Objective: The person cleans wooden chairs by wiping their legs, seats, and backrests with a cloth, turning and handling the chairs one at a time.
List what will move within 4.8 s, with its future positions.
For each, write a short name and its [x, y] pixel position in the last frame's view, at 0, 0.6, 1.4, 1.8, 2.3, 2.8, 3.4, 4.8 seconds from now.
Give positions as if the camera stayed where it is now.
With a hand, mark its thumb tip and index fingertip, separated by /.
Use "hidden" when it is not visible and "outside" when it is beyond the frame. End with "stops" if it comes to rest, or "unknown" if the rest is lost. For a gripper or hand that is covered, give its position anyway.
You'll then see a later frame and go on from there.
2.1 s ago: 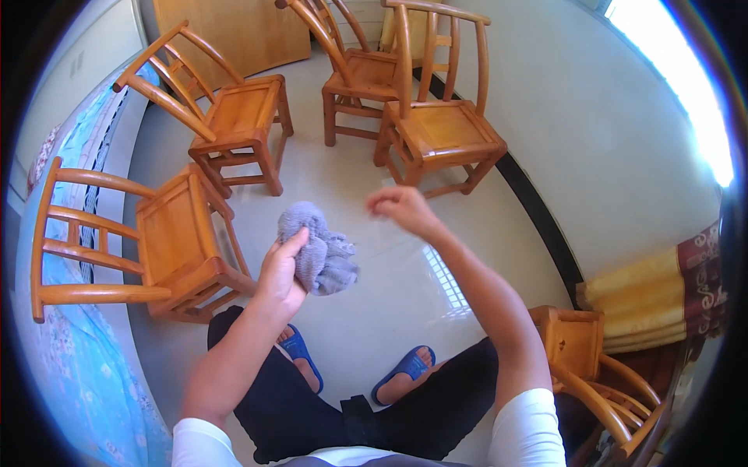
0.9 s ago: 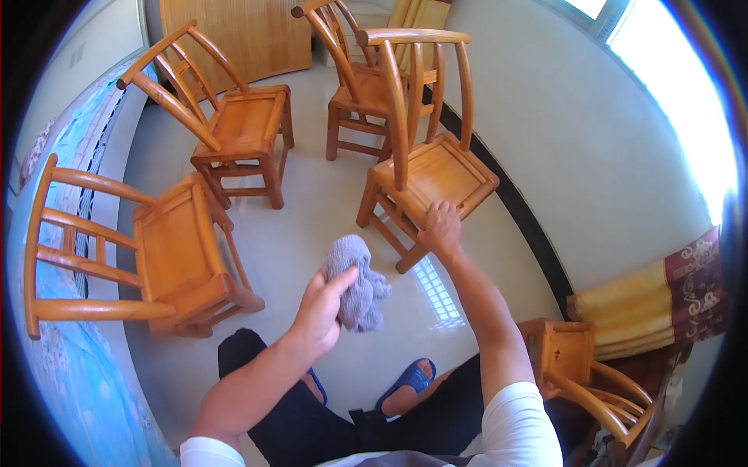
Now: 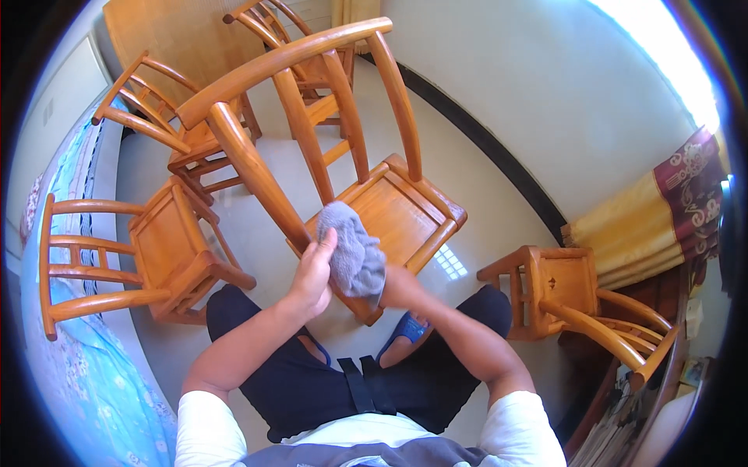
grey cloth: [353, 250] [399, 222] [384, 198] [332, 230] [351, 204] [373, 190] [345, 211] [320, 236]
left hand: [330, 228]/[349, 228] [282, 225]/[258, 197] [289, 197]/[283, 186] stops
right hand: [364, 300]/[360, 272] [422, 217]/[427, 198] [393, 206]/[390, 197] [337, 251]/[338, 246] [368, 215]/[364, 210] [391, 193]/[386, 189] [362, 217]/[360, 211] [335, 248]/[335, 236]

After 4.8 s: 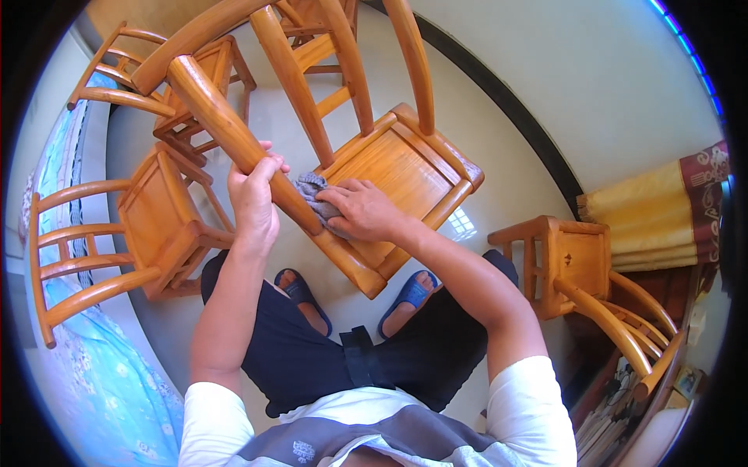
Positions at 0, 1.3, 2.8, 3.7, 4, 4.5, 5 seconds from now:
grey cloth: [316, 198] [337, 221] [332, 217] [323, 194] [326, 187] [348, 187] [337, 181]
right hand: [332, 212]/[333, 198] [355, 244]/[341, 229] [345, 237]/[329, 218] [333, 205]/[317, 196] [337, 193]/[326, 186] [323, 205]/[311, 198] [335, 195]/[323, 186]

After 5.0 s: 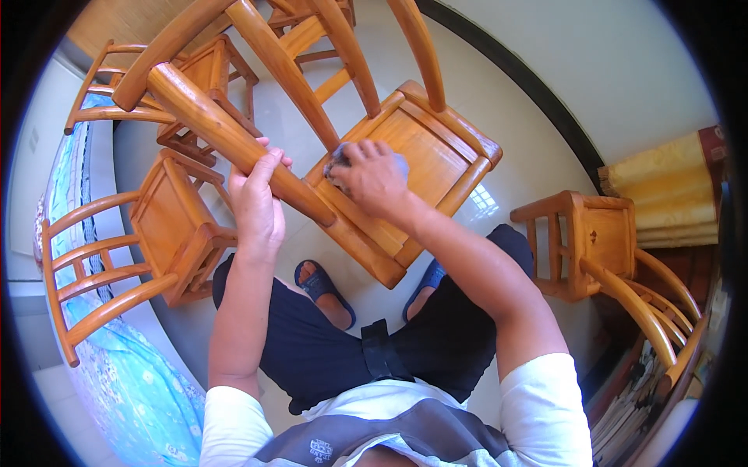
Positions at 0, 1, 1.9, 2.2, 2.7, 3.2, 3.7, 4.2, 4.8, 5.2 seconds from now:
grey cloth: [351, 167] [347, 166] [353, 174] [391, 165] [450, 175] [427, 241] [452, 216] [401, 193] [347, 246] [325, 248]
right hand: [349, 181]/[336, 173] [355, 175]/[346, 171] [348, 201]/[347, 188] [385, 159]/[383, 148] [448, 149]/[454, 143] [404, 215]/[422, 207] [433, 196]/[446, 184] [393, 179]/[388, 167] [373, 257]/[353, 246] [343, 258]/[329, 259]

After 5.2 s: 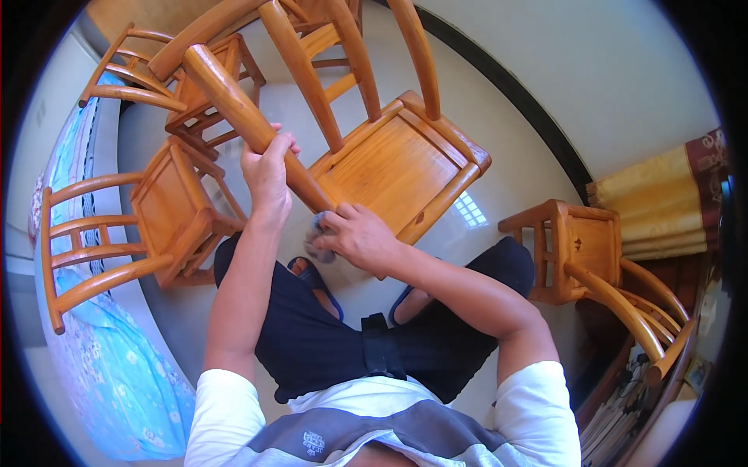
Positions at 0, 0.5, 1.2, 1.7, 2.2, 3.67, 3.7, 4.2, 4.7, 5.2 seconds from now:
grey cloth: [321, 237] [374, 227] [328, 205] [299, 178] [322, 214] [318, 188] [319, 188] [312, 246] [262, 173] [292, 194]
left hand: [288, 133]/[277, 125] [289, 135]/[281, 127] [284, 134]/[275, 124] [253, 135]/[276, 127] [251, 146]/[273, 140] [298, 204]/[305, 189] [295, 206]/[304, 190] [296, 251]/[312, 234] [230, 166]/[218, 161] [280, 188]/[279, 173]
right hand: [337, 248]/[324, 248] [370, 218]/[357, 207] [327, 219]/[335, 196] [295, 209]/[309, 157] [331, 233]/[344, 222] [318, 297]/[318, 293] [318, 297]/[318, 292] [315, 300]/[314, 298] [305, 248]/[298, 240] [308, 192]/[318, 179]

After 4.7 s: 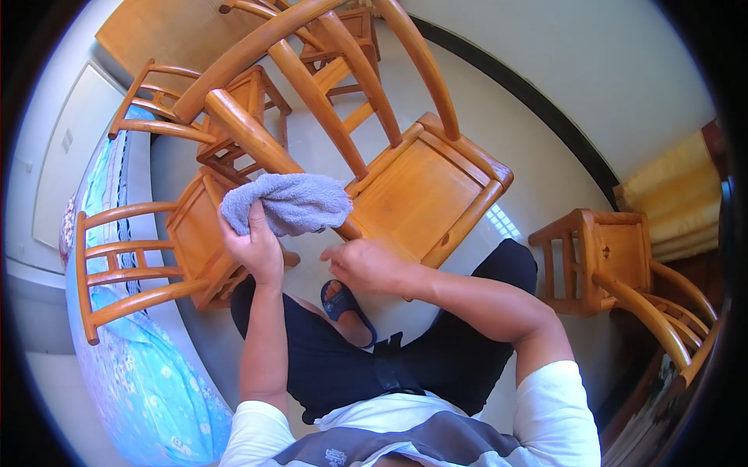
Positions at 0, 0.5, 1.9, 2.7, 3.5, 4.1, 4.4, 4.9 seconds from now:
grey cloth: [290, 203] [321, 221] [292, 190] [286, 156] [322, 200] [247, 120] [268, 139] [167, 118]
left hand: [259, 198]/[247, 193] [308, 215]/[308, 202] [254, 181]/[247, 167] [243, 130]/[248, 123] [323, 185]/[297, 175] [206, 96]/[219, 91] [218, 124]/[238, 107] [160, 110]/[173, 95]
right hand: [334, 272]/[327, 264] [335, 219]/[344, 206] [350, 220]/[355, 195] [360, 253]/[359, 221] stops

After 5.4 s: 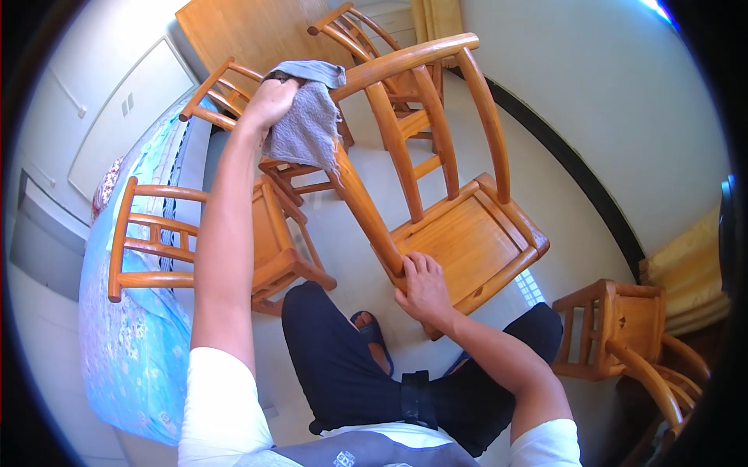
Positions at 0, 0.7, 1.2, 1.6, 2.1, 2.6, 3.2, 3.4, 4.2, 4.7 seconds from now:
grey cloth: [306, 114] [327, 181] [352, 161] [344, 163] [324, 209] [319, 147] [353, 122] [318, 154] [396, 114] [450, 279]
wooden chair with slatted back: [445, 224] [442, 223] [446, 225] [443, 229] [442, 243] [443, 240] stops
left hand: [298, 75]/[305, 90] [290, 146]/[325, 140] [320, 120]/[330, 116] [323, 125]/[324, 124] [285, 193]/[290, 176] [324, 146]/[315, 103] [357, 126]/[366, 106] [314, 162]/[314, 123] [418, 107]/[423, 92] [447, 271]/[466, 266]
right hand: [400, 288]/[406, 258] [399, 289]/[404, 259] [402, 287]/[407, 258] [405, 294]/[408, 264] [412, 318]/[410, 288] [412, 316]/[412, 284] [412, 319]/[411, 286] [411, 318]/[410, 286] [411, 315]/[410, 284] [409, 314]/[408, 290]

